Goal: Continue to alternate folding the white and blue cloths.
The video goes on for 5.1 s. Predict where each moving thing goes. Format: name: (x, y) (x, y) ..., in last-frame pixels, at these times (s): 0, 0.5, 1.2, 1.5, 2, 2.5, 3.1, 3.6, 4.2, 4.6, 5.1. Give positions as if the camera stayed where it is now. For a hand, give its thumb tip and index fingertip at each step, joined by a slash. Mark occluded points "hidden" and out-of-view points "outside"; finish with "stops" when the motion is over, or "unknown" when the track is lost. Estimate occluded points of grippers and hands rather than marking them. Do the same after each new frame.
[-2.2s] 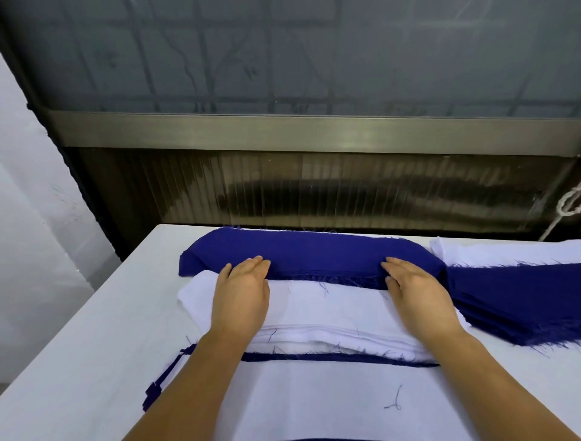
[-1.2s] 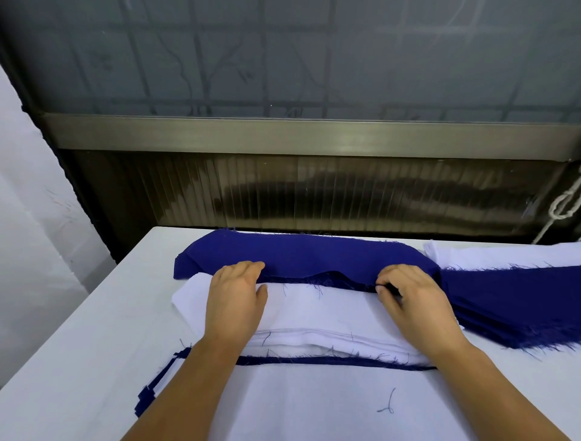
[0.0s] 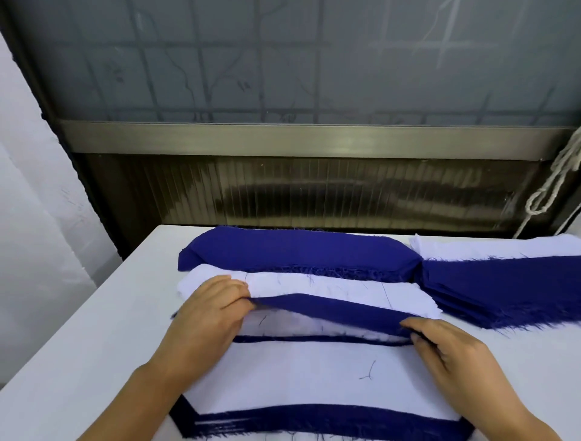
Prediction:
blue cloth piece: (318, 308) (316, 340) (318, 371) (317, 373) (315, 376) stops
left hand: (241, 308)/(249, 310) (222, 358)/(228, 353) (213, 407)/(219, 396) (219, 407)/(223, 401) (224, 386)/(218, 389) (267, 276)/(269, 256) (253, 263)/(255, 246) (248, 266)/(253, 271) (256, 268)/(257, 254) stops
right hand: (419, 351)/(405, 332) (426, 351)/(416, 344) (434, 389)/(425, 395) (438, 391)/(432, 401) (411, 392)/(411, 390) (370, 290)/(366, 283) (369, 266)/(362, 256) (368, 273)/(365, 264) (373, 267)/(368, 271) (369, 271)/(365, 264) (370, 273)/(368, 273)

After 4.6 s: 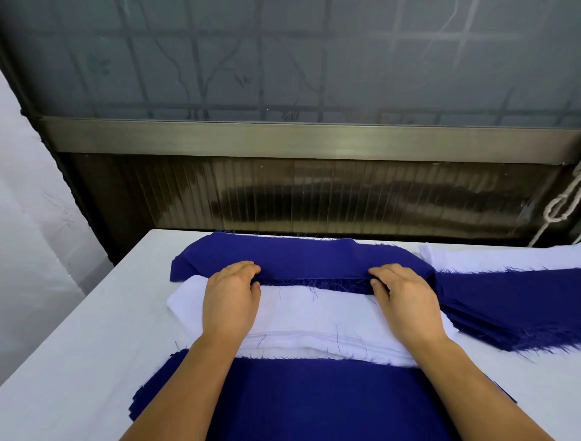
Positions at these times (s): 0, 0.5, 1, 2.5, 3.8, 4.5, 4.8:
blue cloth piece: (306, 258) (306, 259) (306, 258) (316, 297) (322, 406) (319, 411) (320, 413)
left hand: (254, 281)/(255, 264) (254, 280)/(257, 262) (254, 281)/(256, 262) (204, 290)/(228, 258) (187, 423)/(212, 399) outside outside
right hand: (378, 284)/(373, 276) (379, 286)/(377, 287) (382, 281)/(372, 276) (431, 320)/(424, 321) (440, 420)/(436, 414) outside/(467, 438) outside/(468, 440)

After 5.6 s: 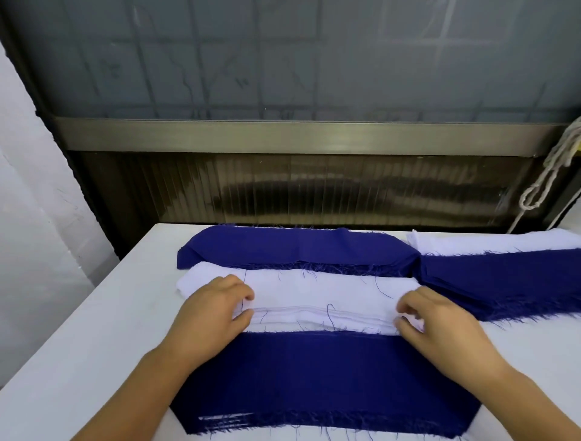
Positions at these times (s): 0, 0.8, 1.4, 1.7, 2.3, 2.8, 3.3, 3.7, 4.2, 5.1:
white cloth piece: (310, 291) (313, 287) (311, 285) (312, 277) (316, 309) (323, 363) (326, 372) (318, 373) (317, 371) (323, 375)
left hand: (252, 309)/(253, 300) (249, 305)/(255, 302) (244, 308)/(246, 309) (225, 293)/(238, 287) (220, 300)/(231, 303) (218, 377)/(227, 384) (211, 387)/(224, 386) (173, 357)/(196, 364) (174, 355)/(188, 372) (245, 310)/(251, 308)
right hand: (394, 320)/(398, 317) (385, 315)/(379, 313) (388, 307)/(382, 309) (399, 298)/(389, 293) (418, 306)/(414, 307) (439, 370)/(428, 384) (458, 394)/(443, 397) (431, 395)/(433, 394) (413, 392)/(407, 388) (387, 312)/(379, 311)

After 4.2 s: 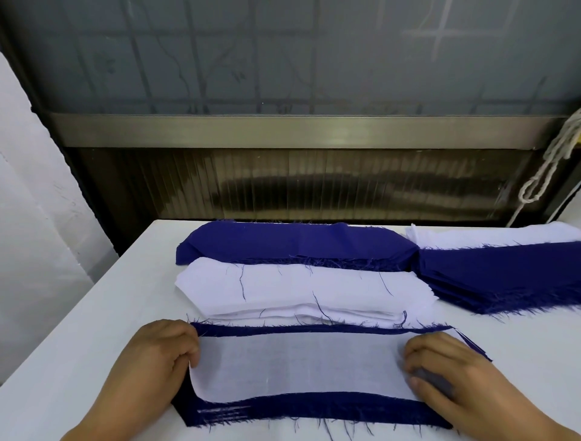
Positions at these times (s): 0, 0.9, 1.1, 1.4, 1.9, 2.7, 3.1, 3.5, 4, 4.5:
white cloth piece: (306, 286) (310, 284) (311, 284) (316, 280) (324, 349) (318, 358) (316, 361) stops
left hand: (173, 350)/(187, 366) (244, 305)/(250, 303) (242, 301)/(247, 300) (236, 286)/(241, 286) (230, 353)/(231, 351) (227, 376)/(224, 381) (234, 382)/(228, 391) (221, 378)/(224, 380) (239, 304)/(244, 301) (253, 251)/(251, 230)
right hand: (411, 384)/(405, 380) (385, 306)/(377, 305) (385, 305)/(380, 305) (400, 302)/(391, 298) (429, 361)/(419, 361) (422, 372)/(417, 379) (419, 372)/(420, 381) (413, 377)/(411, 373) (412, 316)/(412, 316) (374, 261)/(367, 243)

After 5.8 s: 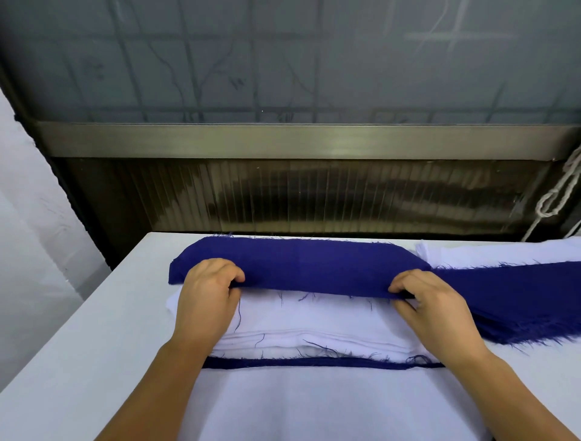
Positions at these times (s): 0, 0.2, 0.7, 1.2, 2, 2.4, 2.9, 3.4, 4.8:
blue cloth piece: (309, 270) (316, 296) (318, 347) (318, 397) (319, 396) (317, 398) (315, 398) (317, 405) (317, 405)
left hand: (228, 293)/(239, 283) (215, 302)/(226, 288) (204, 341)/(216, 347) (164, 435)/(203, 414) (170, 440)/(210, 424) (218, 427)/(212, 436) (193, 402)/(187, 407) (253, 278)/(255, 253) (249, 283)/(253, 270)
right hand: (401, 307)/(393, 297) (419, 320)/(409, 315) (444, 343)/(438, 346) (470, 419)/(446, 418) (471, 432)/(462, 435) (417, 407)/(424, 410) (442, 399)/(460, 408) (382, 276)/(378, 261) (381, 285)/(379, 282)

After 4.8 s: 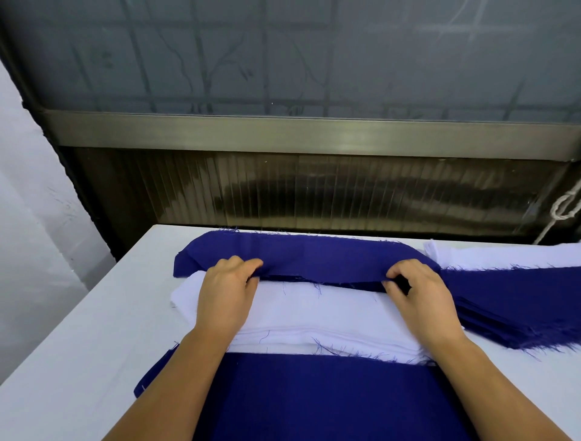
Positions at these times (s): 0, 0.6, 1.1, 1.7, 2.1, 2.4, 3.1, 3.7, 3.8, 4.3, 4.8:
blue cloth piece: (310, 257) (319, 322) (331, 364) (324, 394) (319, 398) (319, 402) (318, 406) (323, 404) stops
left hand: (254, 278)/(259, 265) (209, 320)/(233, 317) (209, 321)/(233, 328) (196, 412)/(215, 406) (196, 414)/(218, 416) (196, 421)/(216, 422) outside/(220, 436) (264, 386)/(233, 386) (249, 373)/(217, 371) (265, 326)/(270, 303) (251, 325)/(259, 326)
right hand: (389, 284)/(387, 281) (425, 326)/(410, 321) (451, 339)/(440, 341) outside/(447, 406) outside/(471, 397) (503, 436)/(476, 412) (520, 426)/(481, 419) (416, 380)/(433, 391) (428, 368)/(446, 381) (385, 341)/(373, 321) (396, 330)/(393, 333)

